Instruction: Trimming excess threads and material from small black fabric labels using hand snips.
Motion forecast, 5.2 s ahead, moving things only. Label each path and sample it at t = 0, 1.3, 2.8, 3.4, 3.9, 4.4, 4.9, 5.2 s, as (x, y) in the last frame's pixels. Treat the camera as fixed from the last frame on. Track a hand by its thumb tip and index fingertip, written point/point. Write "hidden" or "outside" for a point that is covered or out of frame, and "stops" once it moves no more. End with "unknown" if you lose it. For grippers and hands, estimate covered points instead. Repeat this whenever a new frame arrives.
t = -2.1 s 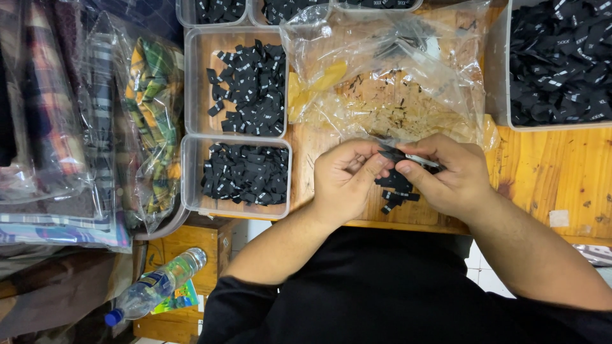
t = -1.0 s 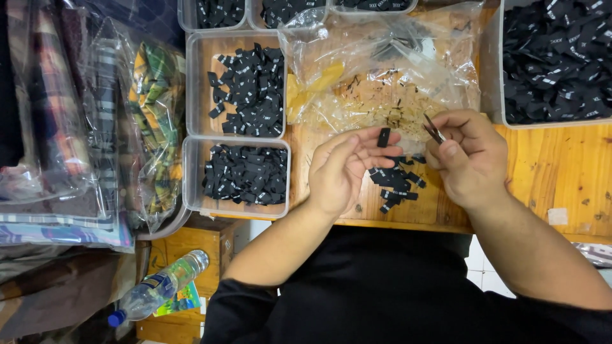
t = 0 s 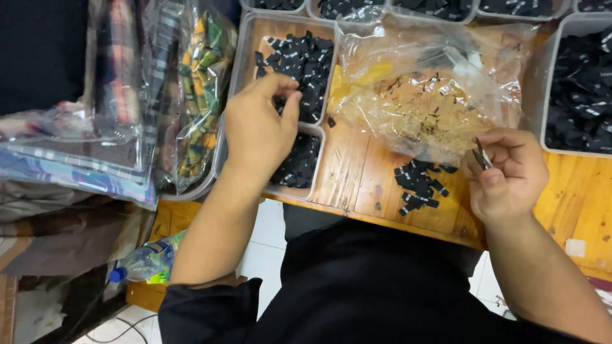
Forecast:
black metal thread snips: (483, 158) (479, 166) outside (587, 167) (470, 146) (455, 153) stops
left hand: (294, 95)/(295, 88) (342, 163)/(337, 156) (427, 179)/(440, 182) (453, 170)/(469, 161) (439, 148)/(433, 137) (427, 139)/(430, 131) (427, 144)/(431, 135) (429, 144)/(431, 137)
right hand: (490, 171)/(483, 143) (478, 179)/(477, 148) outside/(586, 164) (566, 148)/(550, 145) (482, 155)/(477, 143) (447, 160)/(455, 144) (446, 163)/(443, 150) (447, 163)/(445, 147)

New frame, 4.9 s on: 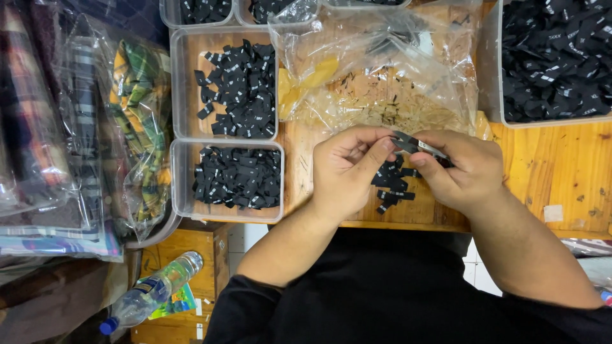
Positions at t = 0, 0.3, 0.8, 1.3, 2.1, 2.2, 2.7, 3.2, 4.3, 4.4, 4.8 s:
black metal thread snips: (423, 148) (423, 148) (423, 150) (423, 151) (422, 153) (422, 153) (422, 152) (422, 152) (434, 129) (443, 129) (441, 133)
small black fabric label: (397, 141) (398, 141) (398, 142) (398, 142) (397, 146) (398, 145) (398, 144) (398, 145) (387, 124) stops
left hand: (389, 144)/(392, 134) (391, 144)/(393, 135) (392, 147)/(393, 138) (392, 147)/(393, 139) (392, 150)/(392, 142) (392, 149)/(393, 141) (391, 147)/(396, 142) (392, 143)/(399, 142) (378, 126)/(389, 117) (373, 127)/(388, 115) (386, 128)/(385, 119)
right hand: (414, 158)/(410, 143) (414, 159)/(410, 140) (413, 162)/(405, 138) (413, 160)/(402, 142) (412, 164)/(402, 147) (412, 163)/(403, 147) (409, 161)/(401, 143) (405, 155)/(401, 141) (431, 133)/(420, 124) (435, 133)/(426, 122) (429, 138)/(430, 119)

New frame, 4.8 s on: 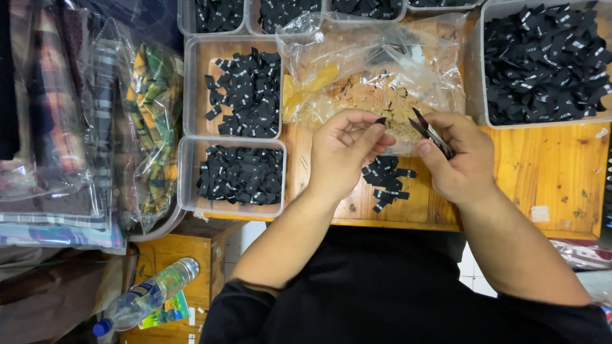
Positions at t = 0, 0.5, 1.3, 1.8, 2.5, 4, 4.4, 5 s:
black metal thread snips: (430, 133) (433, 135) (420, 135) (407, 144) (407, 146) (408, 147) (407, 146) (406, 142)
small black fabric label: (381, 121) (382, 134) (384, 128) (386, 132) stops
left hand: (380, 128)/(380, 120) (378, 134)/(379, 123) (382, 132)/(378, 120) (384, 134)/(377, 117) (388, 141)/(382, 119) stops
right hand: (420, 137)/(421, 120) (426, 140)/(426, 125) (417, 137)/(406, 134) (408, 145)/(401, 145) (407, 147)/(401, 155) (403, 147)/(402, 156) (402, 146)/(401, 154) (408, 142)/(404, 155)

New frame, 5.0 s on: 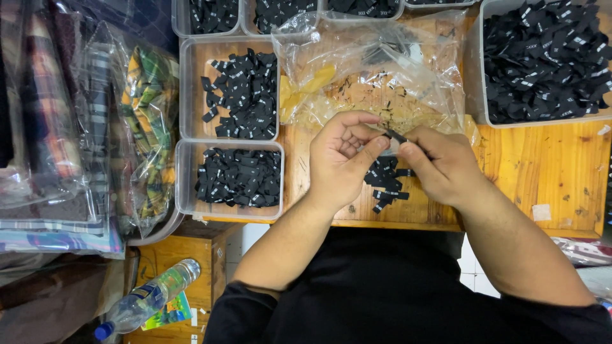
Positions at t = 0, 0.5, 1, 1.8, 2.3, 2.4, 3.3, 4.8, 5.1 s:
black metal thread snips: (404, 142) (404, 144) (405, 144) (417, 130) (422, 134) (424, 133) (423, 142) (422, 149) (420, 149)
small black fabric label: (387, 136) (387, 136) (389, 137) (375, 163) hidden hidden hidden hidden hidden
left hand: (386, 141)/(377, 118) (385, 142)/(376, 118) (385, 142)/(376, 119) (365, 168)/(366, 160) (246, 132)/(252, 125) (245, 130)/(243, 115) (365, 174)/(377, 159) (389, 156)/(383, 145) (395, 155)/(396, 144)
right hand: (406, 142)/(403, 155) (402, 144)/(401, 155) (404, 142)/(402, 156) (422, 139)/(411, 138) (428, 145)/(415, 137) (430, 144)/(418, 137) (425, 152)/(413, 137) (403, 153)/(403, 150) (404, 151)/(403, 148)

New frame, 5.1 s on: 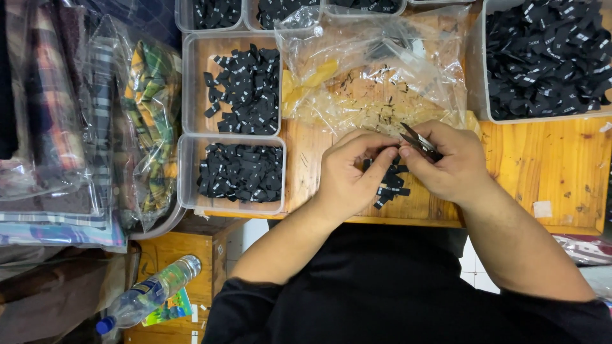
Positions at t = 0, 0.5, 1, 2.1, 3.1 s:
black metal thread snips: (421, 142) (422, 140) (419, 143) (403, 143) (399, 149)
small black fabric label: (396, 147) (396, 145) (395, 146) (374, 137) (380, 142)
left hand: (395, 148)/(397, 136) (392, 148)/(394, 139) (394, 149)/(394, 138) (368, 140)/(372, 131) (371, 142)/(374, 135)
right hand: (405, 145)/(404, 141) (404, 145)/(403, 140) (404, 145)/(403, 141) (400, 143)/(393, 145) (394, 149)/(391, 151)

